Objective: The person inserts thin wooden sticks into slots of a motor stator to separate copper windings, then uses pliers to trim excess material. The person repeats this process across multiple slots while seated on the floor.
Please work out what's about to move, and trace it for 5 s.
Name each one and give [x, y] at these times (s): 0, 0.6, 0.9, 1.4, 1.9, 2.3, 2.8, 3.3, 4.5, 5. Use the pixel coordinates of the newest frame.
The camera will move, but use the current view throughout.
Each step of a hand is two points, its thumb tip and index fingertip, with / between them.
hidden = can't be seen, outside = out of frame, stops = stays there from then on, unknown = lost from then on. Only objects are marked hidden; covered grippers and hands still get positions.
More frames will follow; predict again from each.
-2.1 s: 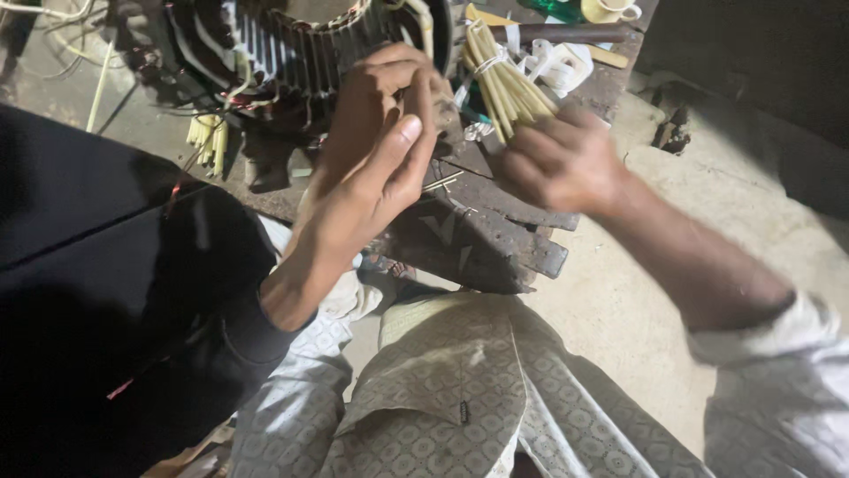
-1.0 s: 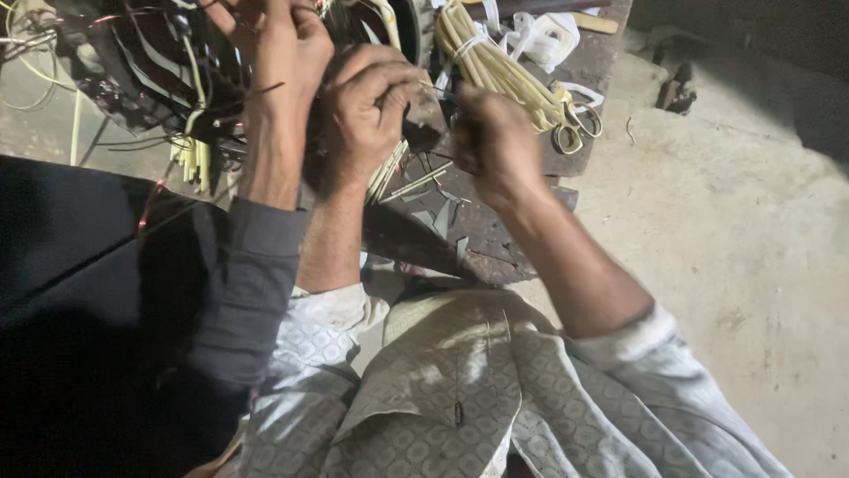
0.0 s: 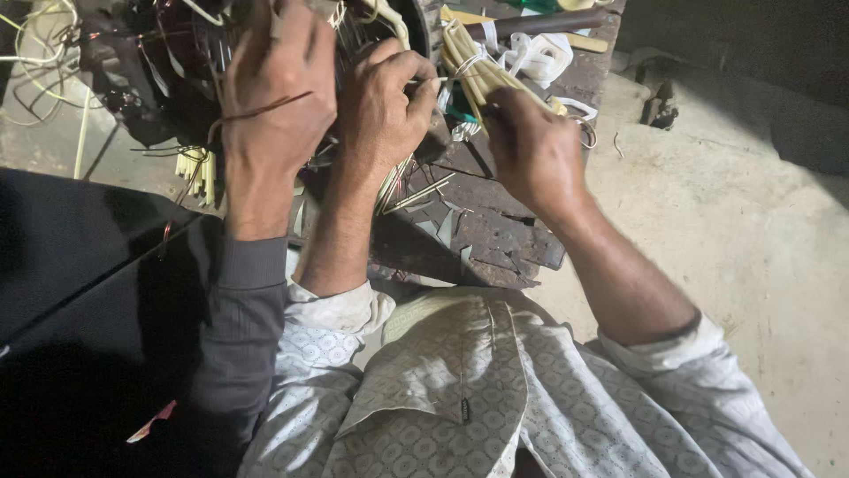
copper lead wire with cream sleeve: [438, 81] [453, 81] [450, 83] [445, 87] [440, 90] [450, 95] [450, 95] [457, 94] [449, 92] [429, 108]
left hand: [431, 83]/[426, 80] [445, 81]/[438, 79] [431, 92]/[431, 78] [422, 95]/[427, 77] [432, 95]/[426, 87] [441, 97]/[435, 93] [440, 95]/[436, 92] [440, 96]/[436, 91] [437, 95]/[430, 89] [417, 103]/[420, 96]
right hand: [492, 117]/[494, 102] [536, 96]/[531, 74] [475, 88]/[467, 79] [466, 106]/[457, 87] [482, 111]/[473, 86] [519, 104]/[511, 89] [513, 96]/[505, 91] [492, 104]/[494, 97] [528, 99]/[530, 89] [442, 118]/[435, 123]

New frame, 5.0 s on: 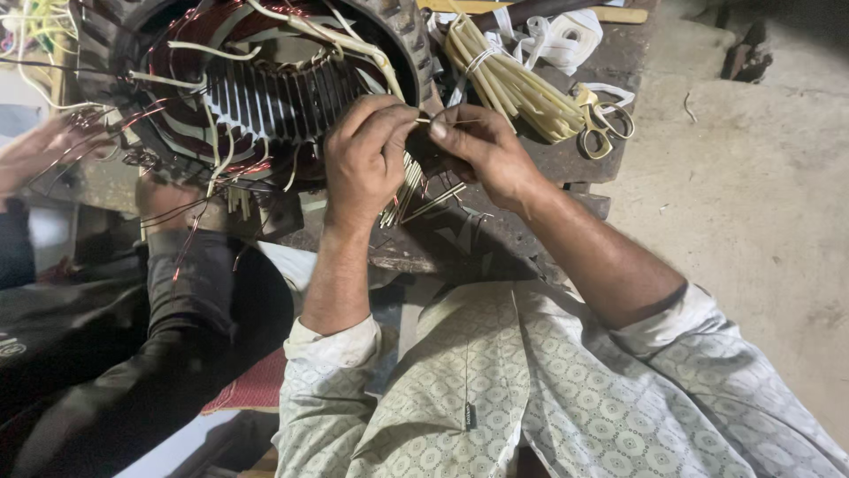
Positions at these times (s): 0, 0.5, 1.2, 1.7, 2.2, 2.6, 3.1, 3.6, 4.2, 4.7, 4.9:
copper lead wire with cream sleeve: [423, 121] [421, 121] [420, 130] [420, 133] [408, 127] [418, 133] [410, 145] [432, 147] hidden hidden hidden
small metal scraping blade: hidden [479, 148] hidden hidden hidden hidden [468, 151] hidden hidden [495, 194] [497, 195]
left hand: [408, 120]/[410, 113] [413, 120]/[414, 116] [412, 128]/[411, 124] [405, 136]/[406, 134] [252, 42]/[249, 56] [260, 98]/[255, 89] [293, 135]/[276, 97] [427, 127]/[423, 128] [411, 142]/[418, 129] [409, 143]/[413, 134] [385, 151]/[381, 142]
right hand: [439, 129]/[435, 133] [479, 147]/[485, 146] [445, 148]/[468, 126] [499, 162]/[500, 166] [513, 169]/[516, 171] [445, 156]/[456, 140] [480, 158]/[476, 154] [492, 178]/[484, 164] [483, 187]/[474, 165] [496, 205]/[490, 201] [496, 209]/[492, 202]

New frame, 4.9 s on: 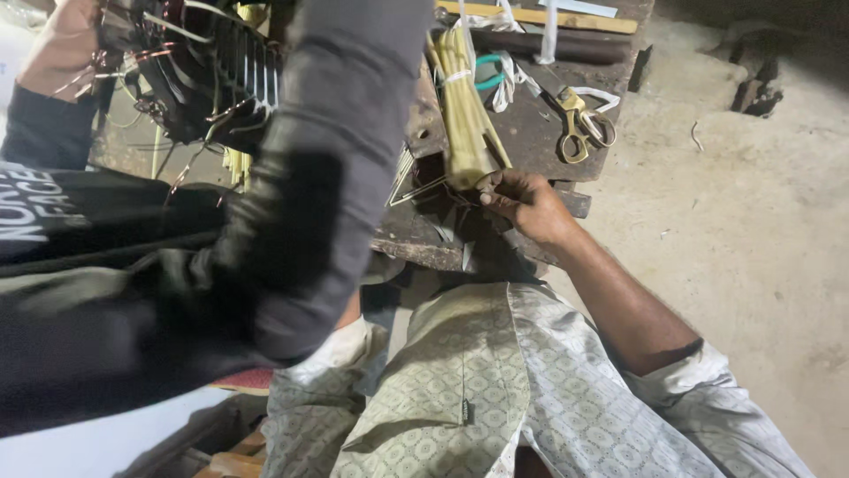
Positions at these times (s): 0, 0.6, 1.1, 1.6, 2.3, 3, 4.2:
copper lead wire with cream sleeve: hidden [375, 108] [385, 132] [371, 113] [371, 113] [371, 113] [376, 139]
left hand: [373, 122]/[370, 113] [384, 129]/[361, 97] [378, 106]/[381, 102] [284, 114]/[300, 106] [377, 177]/[332, 144] [353, 123]/[324, 99] [413, 119]/[422, 108]
right hand: [484, 199]/[481, 193] [486, 211]/[478, 178] [510, 211]/[505, 180] [507, 205]/[503, 180] [501, 185]/[500, 171] [492, 195]/[481, 184] [438, 134]/[430, 132]

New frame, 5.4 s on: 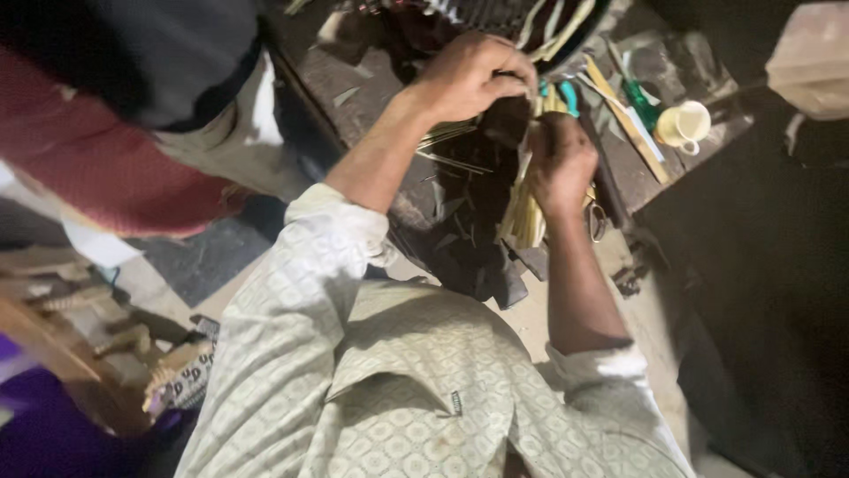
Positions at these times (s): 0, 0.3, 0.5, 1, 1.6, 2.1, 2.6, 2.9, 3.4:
copper lead wire with cream sleeve: [531, 90] [532, 97] [536, 94] [545, 83] [526, 83] [535, 81] [510, 78] [496, 77] [508, 109]
left hand: [527, 91]/[532, 85] [516, 92]/[527, 86] [513, 91]/[528, 87] [521, 96]/[532, 93] [514, 108]/[528, 102] [528, 115]/[533, 106] [529, 113]/[533, 101] [521, 87]/[531, 74] [523, 81]/[529, 67]
right hand: [537, 127]/[544, 122] [520, 101]/[543, 104] [526, 117]/[541, 126] [530, 118]/[516, 127] [532, 129]/[565, 134] [541, 177]/[547, 192] [558, 188]/[548, 193] [542, 101]/[542, 99] [525, 106]/[530, 106]

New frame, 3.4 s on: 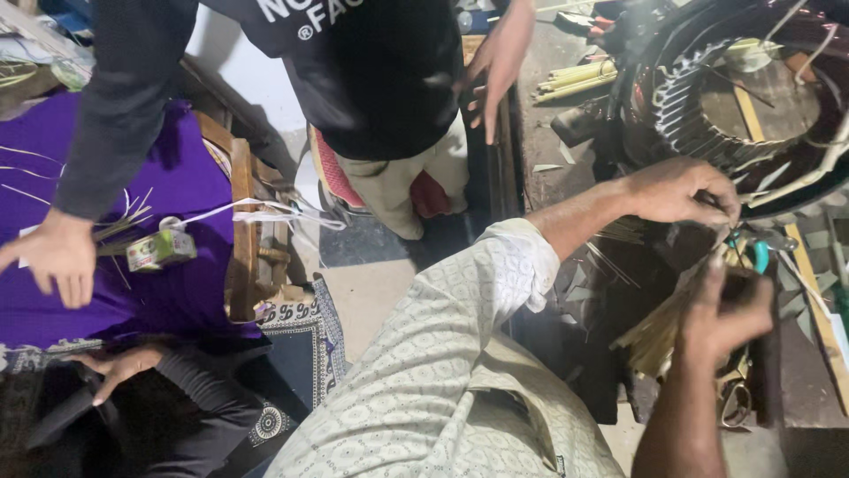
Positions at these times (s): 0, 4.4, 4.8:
left hand: [745, 232]/[757, 224] [774, 241]/[786, 228] [725, 222]/[756, 219]
right hand: [732, 258]/[737, 262] [775, 326]/[775, 315] [745, 273]/[801, 279]

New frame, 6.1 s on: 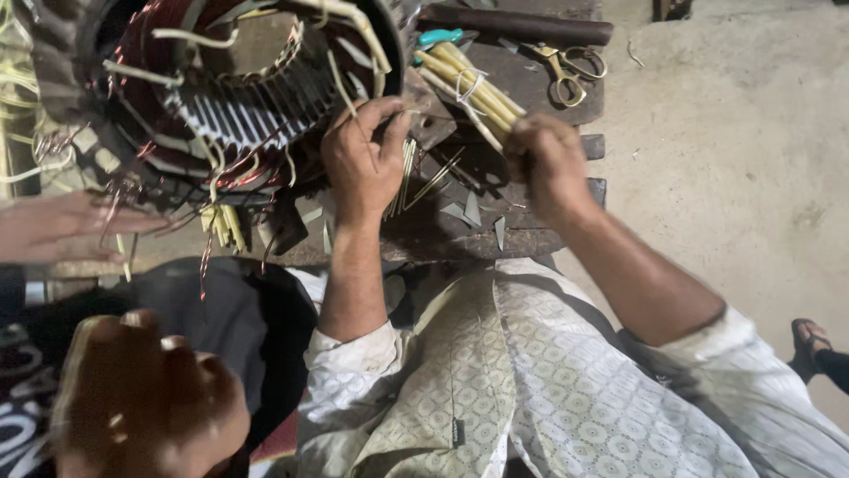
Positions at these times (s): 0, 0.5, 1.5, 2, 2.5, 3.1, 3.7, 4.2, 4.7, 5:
copper lead wire with cream sleeve: [414, 112] [411, 119] [416, 119] [404, 122] [403, 126] [400, 130] [407, 135] [408, 131] [405, 126] [414, 126]
small metal scraping blade: hidden hidden [469, 131] [411, 126] [409, 132] hidden hidden hidden hidden hidden
left hand: [405, 114]/[397, 106] [399, 116]/[397, 108] [396, 122]/[401, 109] [395, 120]/[399, 111] [391, 121]/[396, 115] [390, 123]/[392, 119] [391, 125]/[391, 120] [390, 122]/[393, 119] [393, 121]/[392, 115] [397, 115]/[396, 113]
right hand: [507, 137]/[510, 142] [460, 132]/[449, 135] [480, 142]/[470, 123] [421, 133]/[412, 121] [428, 129]/[416, 127] [454, 138]/[436, 135] [476, 146]/[459, 143] [472, 173]/[461, 167] [419, 137]/[419, 127] [497, 150]/[475, 122]

